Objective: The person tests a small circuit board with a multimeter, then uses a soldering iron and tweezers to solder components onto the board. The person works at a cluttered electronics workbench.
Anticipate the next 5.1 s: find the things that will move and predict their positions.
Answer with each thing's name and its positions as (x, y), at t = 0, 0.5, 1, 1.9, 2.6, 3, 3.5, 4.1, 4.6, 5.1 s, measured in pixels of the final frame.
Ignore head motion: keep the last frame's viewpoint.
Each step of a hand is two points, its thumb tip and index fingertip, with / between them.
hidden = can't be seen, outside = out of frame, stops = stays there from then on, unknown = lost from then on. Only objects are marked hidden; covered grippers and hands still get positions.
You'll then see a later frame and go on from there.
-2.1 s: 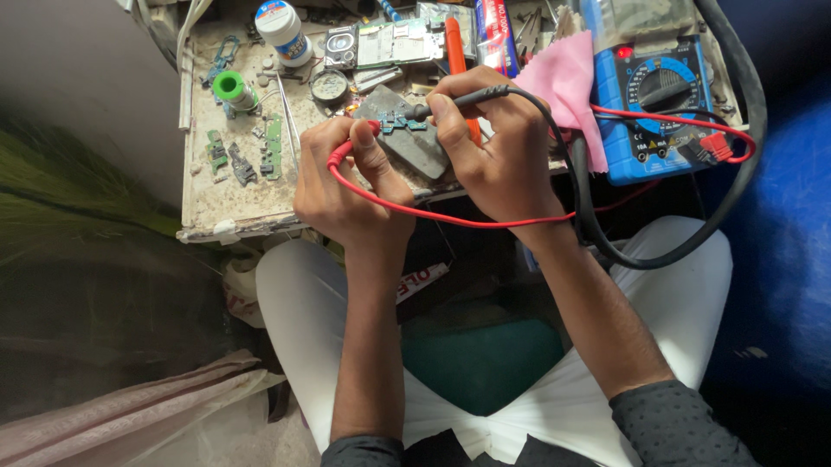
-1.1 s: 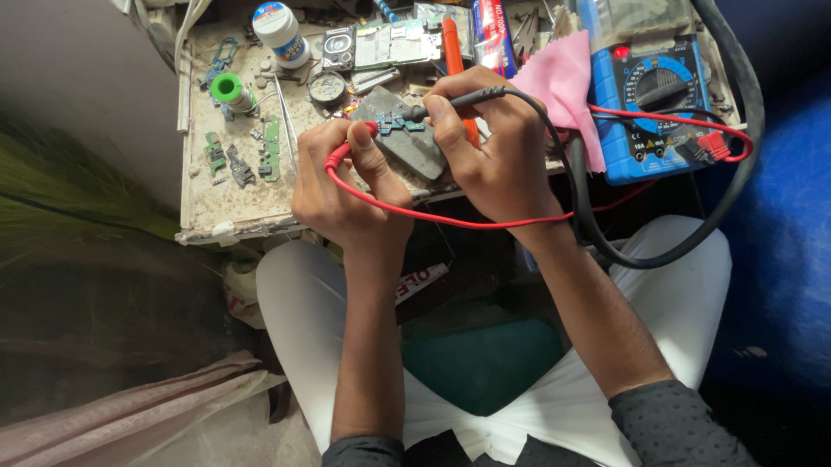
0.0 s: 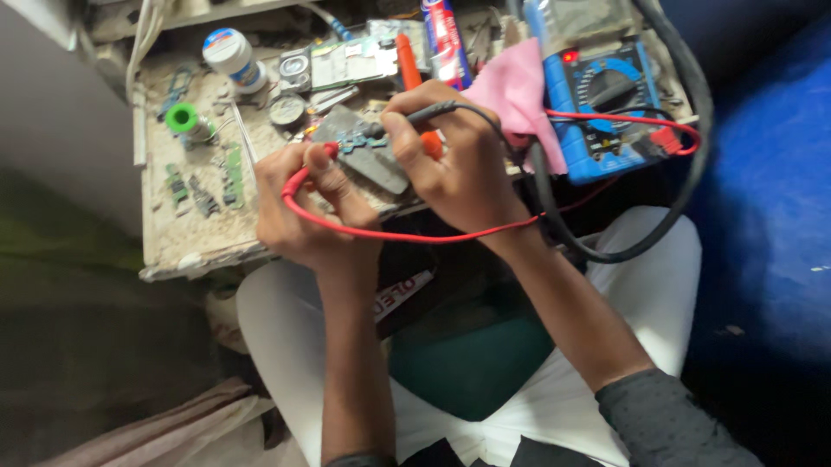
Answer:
red multimeter probe: (299, 178) (302, 179) (310, 190) (307, 201) (307, 197) stops
black multimeter probe: (413, 118) (417, 117) (423, 132) stops
left hand: (312, 141)/(315, 148) (316, 140)/(320, 153) (321, 151)/(323, 160) (317, 165)/(320, 173) (317, 162)/(314, 175) (313, 160)/(313, 171) (314, 152)/(320, 160) (314, 151)/(317, 160) (313, 161)/(313, 173) (309, 160)/(312, 170)
right hand: (394, 119)/(396, 118) (401, 122)/(399, 115) (403, 131)/(404, 128) (401, 142)/(401, 136) (398, 138)/(400, 134) (397, 137)/(397, 134) (398, 133)/(399, 125) (397, 135)/(398, 130) stops

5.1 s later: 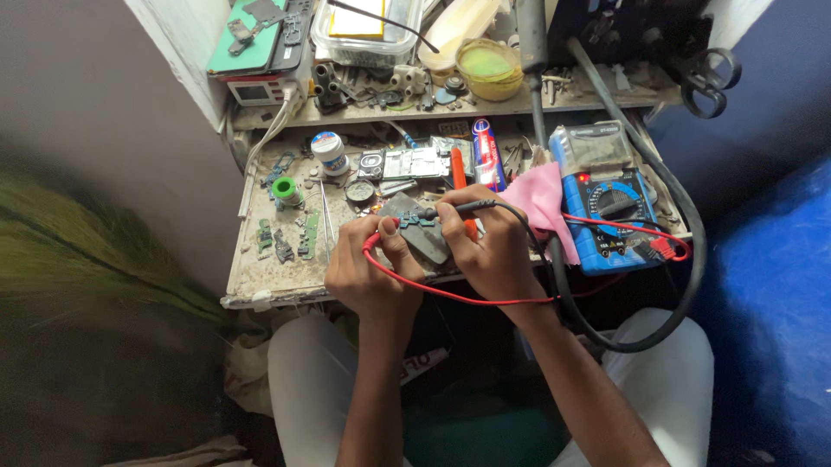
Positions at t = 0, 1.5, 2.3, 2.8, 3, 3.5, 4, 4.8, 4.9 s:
black multimeter probe: (461, 209) (461, 207) (460, 209) (459, 206) (460, 204) (460, 200) (462, 195) stops
left hand: (384, 216)/(383, 224) (388, 211)/(386, 219) (385, 216)/(383, 224) (386, 213)/(383, 221) (386, 212)/(384, 218) (388, 206)/(385, 212) stops
right hand: (445, 208)/(446, 205) (446, 206)/(448, 203) (444, 207)/(445, 206) (444, 204)/(444, 200) (444, 202)/(443, 199) (444, 199)/(445, 197) (448, 194)/(449, 192) stops

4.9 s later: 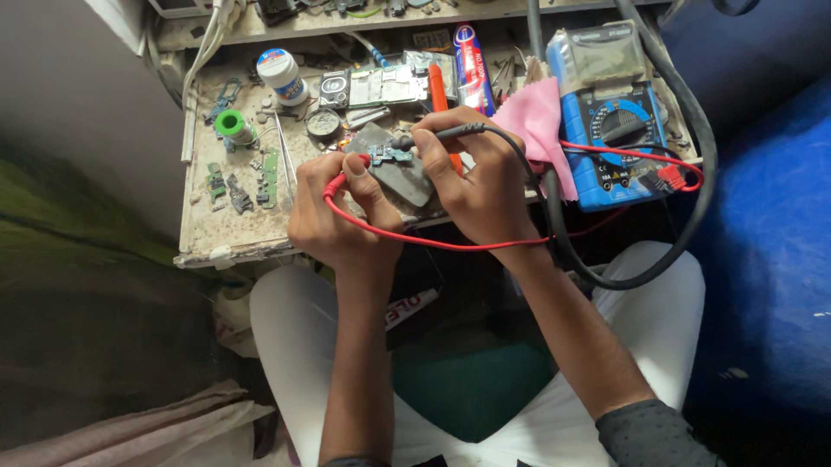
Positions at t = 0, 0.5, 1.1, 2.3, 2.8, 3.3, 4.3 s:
red multimeter probe: (338, 182) (337, 181) (337, 182) (338, 181) (420, 257) (490, 296) hidden
black multimeter probe: (441, 135) (441, 135) (442, 135) (443, 136) (488, 196) hidden hidden
left hand: (350, 153)/(350, 162) (351, 153)/(349, 162) (349, 152)/(349, 161) (351, 153)/(350, 162) (433, 234)/(418, 242) (491, 307)/(485, 305) (476, 338)/(477, 318)
right hand: (422, 133)/(421, 134) (421, 134)/(420, 135) (422, 133)/(423, 135) (422, 135)/(423, 135) (459, 208)/(455, 208) (494, 311)/(497, 299) (450, 343)/(450, 332)

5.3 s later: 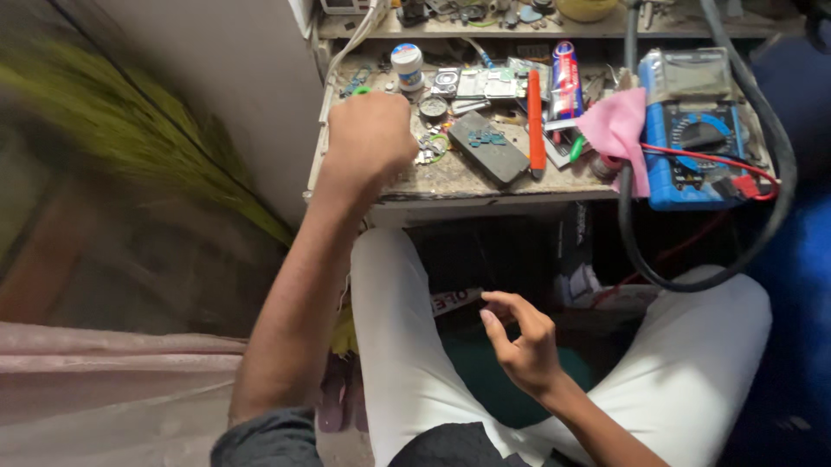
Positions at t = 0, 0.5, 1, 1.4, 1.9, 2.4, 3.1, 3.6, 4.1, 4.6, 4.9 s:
small blue circuit board: (487, 139) (487, 139) (487, 139) (487, 139) (487, 139) (472, 146) (470, 149) (381, 140) (419, 159) stops
metal tweezers: (379, 120) (376, 110) (431, 107) (456, 110) (464, 118) (436, 91) (440, 98) (344, 107) (366, 107) (289, 131) (282, 144)
left hand: (399, 131)/(394, 127) (371, 124)/(377, 111) (457, 121)/(452, 104) (477, 123)/(477, 101) (478, 119)/(481, 109) (447, 86)/(449, 82) (445, 82)/(444, 85) (329, 77)/(327, 99) (363, 91)/(364, 96) (287, 119)/(290, 130) (285, 135)/(288, 144)
right hand: (486, 313)/(486, 298) (500, 313)/(499, 296) (497, 312)/(495, 304) (499, 313)/(497, 306) (501, 314)/(499, 307) (498, 315)/(497, 310) (498, 314)/(496, 309) (490, 312)/(489, 305) (493, 311)/(492, 305) (489, 312)/(487, 305) (487, 314)/(485, 307)

